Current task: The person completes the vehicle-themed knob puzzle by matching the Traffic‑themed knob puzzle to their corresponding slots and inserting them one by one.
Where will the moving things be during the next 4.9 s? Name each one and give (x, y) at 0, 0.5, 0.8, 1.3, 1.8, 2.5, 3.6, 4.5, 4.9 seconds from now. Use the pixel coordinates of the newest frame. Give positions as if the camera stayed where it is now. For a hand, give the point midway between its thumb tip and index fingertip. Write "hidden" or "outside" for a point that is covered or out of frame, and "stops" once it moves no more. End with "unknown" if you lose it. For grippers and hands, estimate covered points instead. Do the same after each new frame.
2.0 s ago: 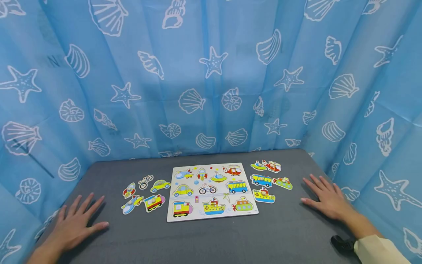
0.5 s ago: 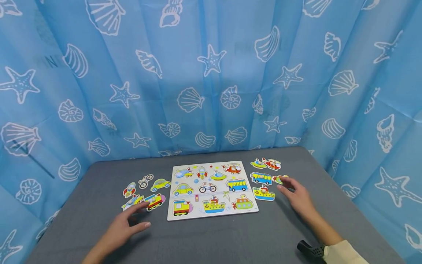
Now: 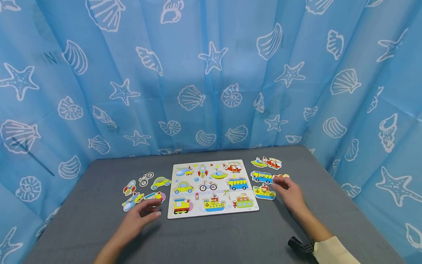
yellow and blue ship puzzle piece: (264, 193) (264, 193) (264, 193) (264, 192) (264, 192) (263, 193) (246, 199) (227, 202) (222, 204)
left hand: (165, 207) (172, 200) (173, 202) (179, 205) stops
right hand: (278, 182) (274, 185) (270, 188) (268, 190) (268, 191) (268, 191) (250, 197) (231, 200) (225, 201)

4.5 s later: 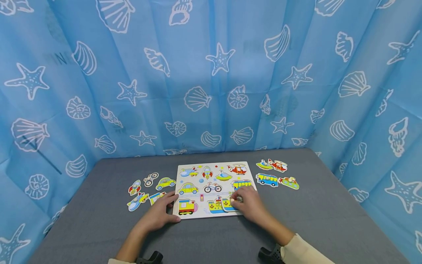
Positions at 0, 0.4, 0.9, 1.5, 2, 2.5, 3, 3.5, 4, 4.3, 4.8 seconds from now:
yellow and blue ship puzzle piece: (232, 204) (227, 205) (224, 205) (220, 206) stops
right hand: (236, 202) (230, 203) (227, 203) (223, 204) (221, 204) (235, 192) (254, 176) (267, 176) stops

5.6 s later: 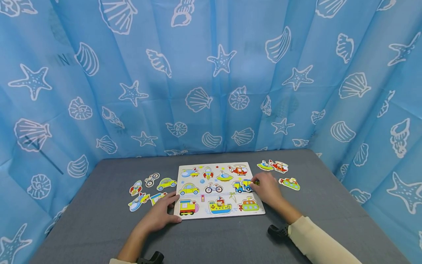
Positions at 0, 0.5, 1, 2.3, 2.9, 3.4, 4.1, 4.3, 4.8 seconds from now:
blue and yellow bus puzzle piece: (253, 185) (247, 187) (244, 187) stops
yellow flying saucer puzzle piece: (265, 166) (265, 166) (265, 166) (265, 166) (265, 166) (263, 166) (262, 167) (260, 167) (254, 165)
right hand: (255, 184) (250, 186) (246, 186) (255, 178) (267, 164) (270, 164) (270, 166) (268, 165) (261, 163)

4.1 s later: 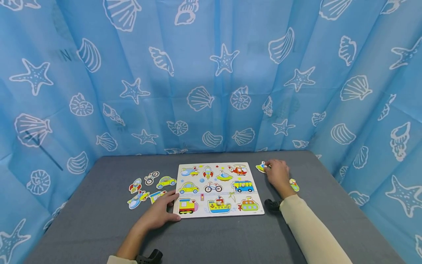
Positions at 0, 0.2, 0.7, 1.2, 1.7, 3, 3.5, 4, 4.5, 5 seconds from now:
yellow flying saucer puzzle piece: (262, 167) (261, 167) (255, 165) (246, 166) (238, 170) (224, 176) stops
right hand: (270, 166) (268, 165) (261, 163) (251, 164) (243, 168) (228, 175) (228, 175) (230, 177) (237, 178) (248, 183)

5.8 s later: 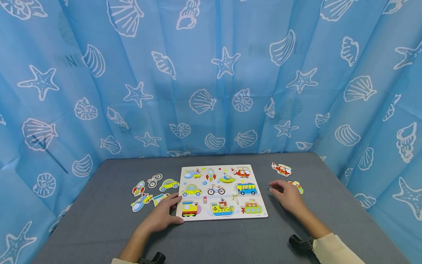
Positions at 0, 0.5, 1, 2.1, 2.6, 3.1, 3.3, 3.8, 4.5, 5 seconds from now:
green submarine puzzle piece: (296, 186) (296, 186) (292, 186) (291, 187) (281, 190) (268, 197) (263, 201) (254, 206) (252, 208) (251, 208)
right hand: (275, 188) (288, 185) (295, 184) (297, 187) (286, 189) (272, 196) (267, 199) (258, 204) (254, 206) (254, 206)

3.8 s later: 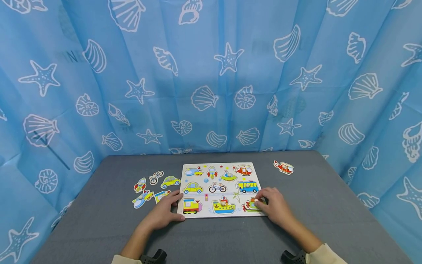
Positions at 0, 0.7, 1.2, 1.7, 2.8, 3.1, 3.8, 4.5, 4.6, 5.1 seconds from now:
red helicopter puzzle piece: (284, 168) (284, 168) (284, 168) (284, 168) (284, 168) (284, 168) (284, 167) (278, 168) (276, 168) (266, 167)
right hand: (259, 202) (256, 205) (256, 205) (258, 197) (282, 169) (286, 165) (289, 166) (284, 167) (282, 167) (271, 166)

